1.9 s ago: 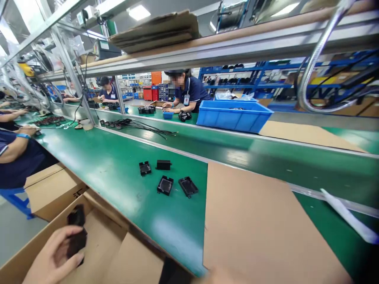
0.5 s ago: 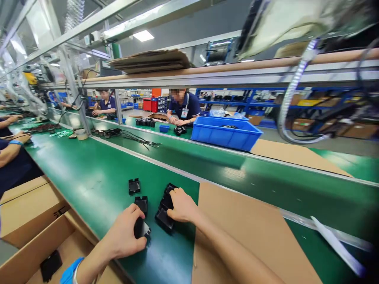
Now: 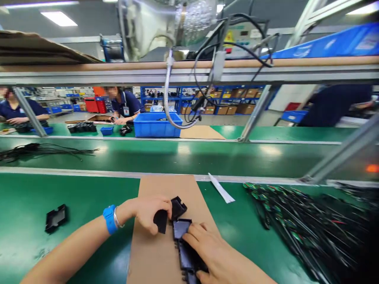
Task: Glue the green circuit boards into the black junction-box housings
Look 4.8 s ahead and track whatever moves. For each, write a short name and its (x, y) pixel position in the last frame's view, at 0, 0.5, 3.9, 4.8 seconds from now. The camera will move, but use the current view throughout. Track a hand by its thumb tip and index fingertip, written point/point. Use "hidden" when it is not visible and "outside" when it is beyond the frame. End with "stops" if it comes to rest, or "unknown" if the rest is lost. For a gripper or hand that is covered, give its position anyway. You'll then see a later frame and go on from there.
black junction-box housing: (160, 220) (171, 185) hidden hidden
black junction-box housing: (189, 255) (193, 258) hidden (179, 246)
black junction-box housing: (193, 278) (197, 281) hidden (176, 279)
green circuit board with cables: hidden hidden outside (198, 197)
left hand: (155, 233)/(170, 222) (178, 182)/(178, 179) (240, 192)/(236, 187) outside/(348, 198)
right hand: (206, 278)/(185, 246) (204, 280)/(187, 244) outside (353, 212)/(304, 179)

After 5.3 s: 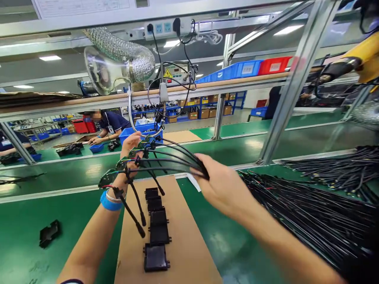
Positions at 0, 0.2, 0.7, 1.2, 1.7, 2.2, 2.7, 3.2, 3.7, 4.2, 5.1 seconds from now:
green circuit board with cables: (148, 144) (142, 159) (146, 178) (166, 201) (156, 189) (153, 191) stops
green circuit board with cables: hidden hidden (137, 179) (168, 215) (162, 216) (162, 216) (159, 203) (152, 199) stops
green circuit board with cables: (126, 164) (118, 169) (128, 179) (171, 233) (164, 230) (164, 230) (164, 230) (164, 230) (157, 211) (153, 212) (148, 214)
green circuit board with cables: hidden hidden (118, 179) (175, 257) (166, 252) (166, 252) (166, 252) (166, 252) (166, 252) (166, 252) (163, 281)
green circuit board with cables: (107, 180) (99, 177) (110, 179) (178, 277) hidden hidden hidden hidden hidden hidden hidden
left hand: (144, 149)/(146, 145) (137, 163)/(152, 157) (139, 203)/(148, 193) (141, 246)/(153, 219) (140, 194)/(140, 199) (137, 196)/(136, 199) (142, 207)/(144, 209) (143, 216)/(146, 212) (140, 213)/(140, 217) (131, 214)/(131, 222) (146, 249)/(146, 242)
right hand: (191, 171)/(189, 161) (177, 145)/(180, 147) unknown

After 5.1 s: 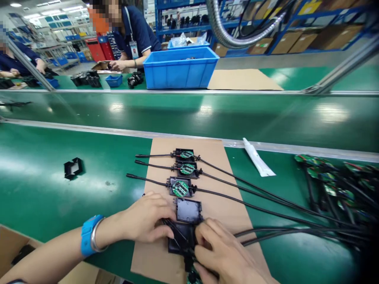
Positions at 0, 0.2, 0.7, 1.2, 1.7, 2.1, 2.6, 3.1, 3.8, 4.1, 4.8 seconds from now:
green circuit board with cables: (194, 275) (200, 237) (188, 214) stops
green circuit board with cables: hidden (194, 281) (194, 281) (188, 254) (182, 241) (184, 238) stops
white glue tube: (258, 159) (258, 159) (258, 159) (258, 159) (258, 159) (255, 151) (220, 150) (206, 156) (201, 127) (191, 132) (193, 136)
left hand: (176, 236)/(176, 225) (165, 214)/(165, 217) (163, 220)/(166, 211) (136, 232)/(143, 230) (136, 228)/(137, 232) (154, 208)/(154, 212) (229, 174)/(220, 182) (214, 175)/(203, 187) (188, 172)/(194, 163) (189, 180)/(193, 165) (188, 178)/(192, 163)
right hand: (203, 262)/(206, 265) (209, 254)/(204, 233) (212, 236)/(205, 230) (219, 251)/(208, 249) (212, 241)/(208, 247) (256, 160)/(260, 159) (219, 158)/(215, 161) (212, 167)/(209, 178) (191, 108)/(188, 118) (183, 110)/(183, 123) (181, 115)/(184, 128)

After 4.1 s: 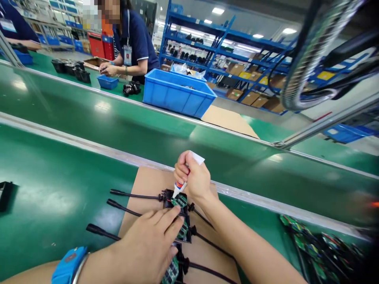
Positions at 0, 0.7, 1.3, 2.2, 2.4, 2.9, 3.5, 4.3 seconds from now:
white glue tube: (187, 174) (187, 180) (196, 180) (187, 200) (183, 201) (200, 207) (202, 205) (183, 260)
left hand: (177, 251)/(185, 221) (177, 250)/(183, 219) (177, 248)/(183, 221) (177, 279)/(181, 252) (175, 279)/(181, 251) (172, 281)/(181, 253) outside/(182, 259) outside
right hand: (188, 150)/(182, 163) (186, 158)/(183, 172) (195, 158)/(191, 171) (191, 176)/(187, 194) (187, 177)/(184, 196) (202, 184)/(198, 204) (208, 184)/(203, 202) (187, 234)/(184, 259)

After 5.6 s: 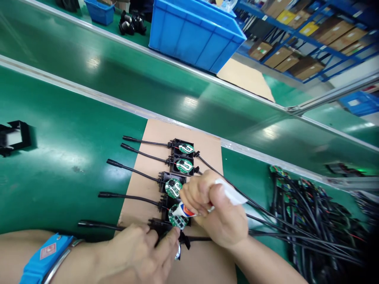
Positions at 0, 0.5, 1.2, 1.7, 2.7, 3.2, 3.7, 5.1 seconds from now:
white glue tube: (208, 202) (217, 217) (215, 206) (208, 247) (218, 258) outside (209, 272) (254, 171)
left hand: (161, 265)/(178, 248) (159, 266)/(178, 245) (158, 262)/(178, 243) outside/(161, 277) outside/(158, 282) outside/(164, 283) outside/(221, 264) (146, 247)/(152, 246)
right hand: (223, 184)/(210, 205) (226, 204)/(214, 224) (224, 189)/(215, 210) (230, 250)/(209, 269) (229, 258)/(213, 277) outside unknown

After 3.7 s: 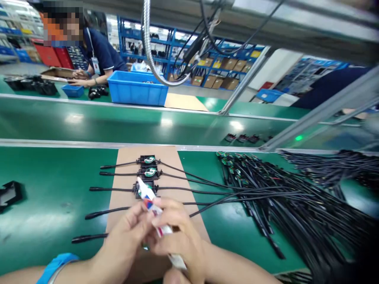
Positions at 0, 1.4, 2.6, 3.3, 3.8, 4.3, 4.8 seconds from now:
green circuit board with cables: hidden (149, 230) (145, 223) (143, 226) (147, 224) (150, 229) (149, 228)
white glue tube: (159, 219) (195, 160) stops
left hand: (157, 211)/(163, 211) (126, 234)/(133, 235) (131, 231)/(131, 241) (132, 225)/(130, 232) (131, 228)/(137, 230) (141, 249)/(150, 245) (140, 252)/(149, 247)
right hand: (150, 279)/(155, 245) (178, 249)/(165, 247) (162, 248)/(150, 238) (157, 245)/(152, 243) (131, 250)/(132, 256) (170, 242)/(166, 248) (169, 237)/(170, 245)

